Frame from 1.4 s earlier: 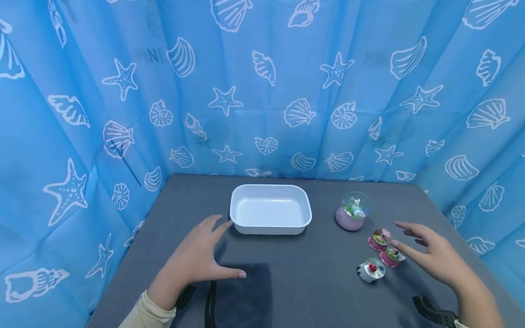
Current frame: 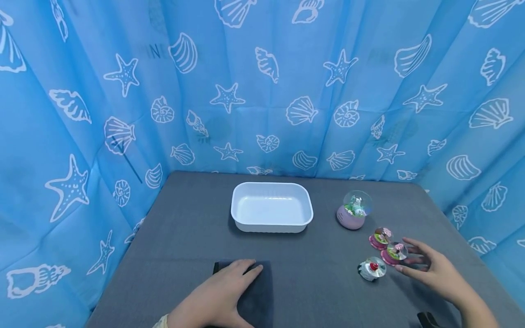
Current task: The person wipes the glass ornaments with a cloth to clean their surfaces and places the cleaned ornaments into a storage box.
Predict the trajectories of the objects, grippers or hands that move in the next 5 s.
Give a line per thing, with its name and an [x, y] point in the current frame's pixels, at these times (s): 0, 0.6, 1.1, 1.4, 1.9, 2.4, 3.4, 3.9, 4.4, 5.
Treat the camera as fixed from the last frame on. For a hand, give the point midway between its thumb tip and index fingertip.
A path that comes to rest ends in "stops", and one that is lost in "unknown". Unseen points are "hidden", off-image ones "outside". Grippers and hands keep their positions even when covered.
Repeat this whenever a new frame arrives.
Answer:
dark gray cloth: [248, 295] [248, 295] [251, 295] [252, 294] [254, 295] [257, 295] [261, 261] [273, 251] [278, 243] [272, 231]
small snow globe with pink base: [394, 253] [394, 253] [394, 254] [394, 253] [403, 251] [422, 243] [355, 240] [321, 240] [307, 235] [291, 226]
left hand: [267, 296] [267, 294] [266, 294] [266, 293] [265, 297] [265, 295] [276, 257] [289, 248] [296, 241] [294, 232]
right hand: [404, 252] [401, 253] [400, 255] [398, 254] [409, 251] [428, 246] [360, 246] [330, 244] [318, 237] [302, 220]

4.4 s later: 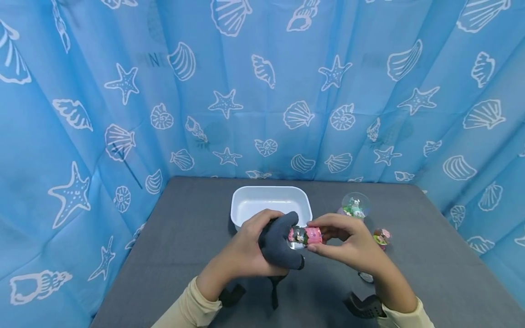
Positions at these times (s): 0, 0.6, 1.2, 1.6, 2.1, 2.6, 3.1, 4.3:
dark gray cloth: [276, 243] [272, 234] [263, 231] stops
small snow globe with pink base: [304, 236] [290, 228] [283, 226] stops
left hand: [294, 242] [293, 234] [284, 230] stops
right hand: [316, 238] [300, 222] [302, 227] [300, 232] [300, 228] stops

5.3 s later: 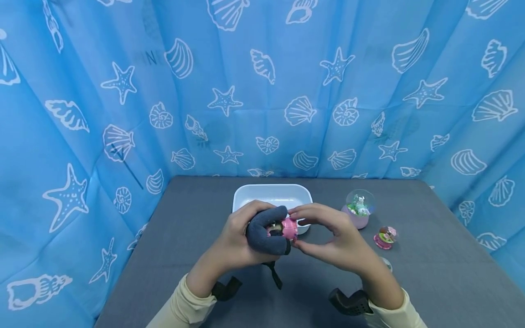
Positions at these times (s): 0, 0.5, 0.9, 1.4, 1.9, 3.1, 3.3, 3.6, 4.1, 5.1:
small snow globe with pink base: [282, 229] [282, 230] [282, 230] [284, 230] [282, 228] [283, 228] [284, 228] [285, 228] [309, 212] [310, 219]
right hand: [299, 232] [298, 235] [299, 233] [300, 224] [300, 229] [300, 230] [299, 227] [301, 225] [318, 199] [309, 212]

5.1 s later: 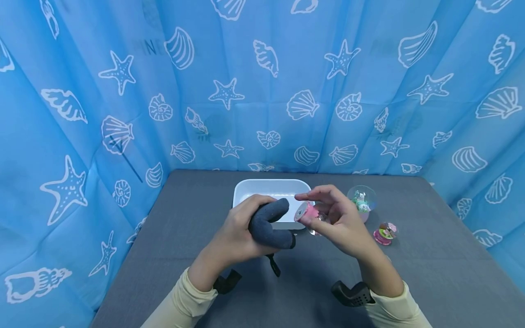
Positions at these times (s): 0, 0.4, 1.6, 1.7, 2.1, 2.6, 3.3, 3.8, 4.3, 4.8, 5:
small snow globe with pink base: [313, 215] [305, 225] [299, 227] [298, 227] [296, 226] [291, 229] stops
right hand: [312, 209] [309, 223] [308, 223] [308, 223] [306, 219] [304, 221] [305, 225] stops

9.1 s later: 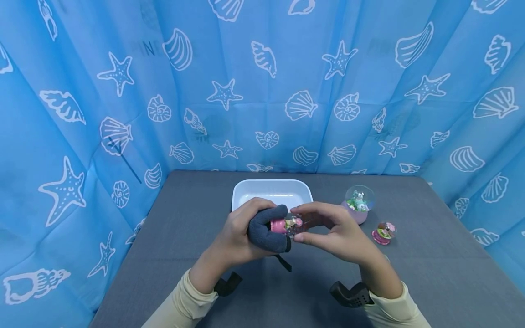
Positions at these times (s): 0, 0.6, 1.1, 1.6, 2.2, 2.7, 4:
small snow globe with pink base: [287, 225] [287, 226] [288, 225] [287, 224] [288, 227] [288, 226] [307, 208]
left hand: [285, 227] [285, 227] [285, 227] [285, 227] [286, 227] [285, 228] [277, 220]
right hand: [300, 226] [299, 222] [301, 227] [299, 224] [299, 223] [297, 226] [316, 206]

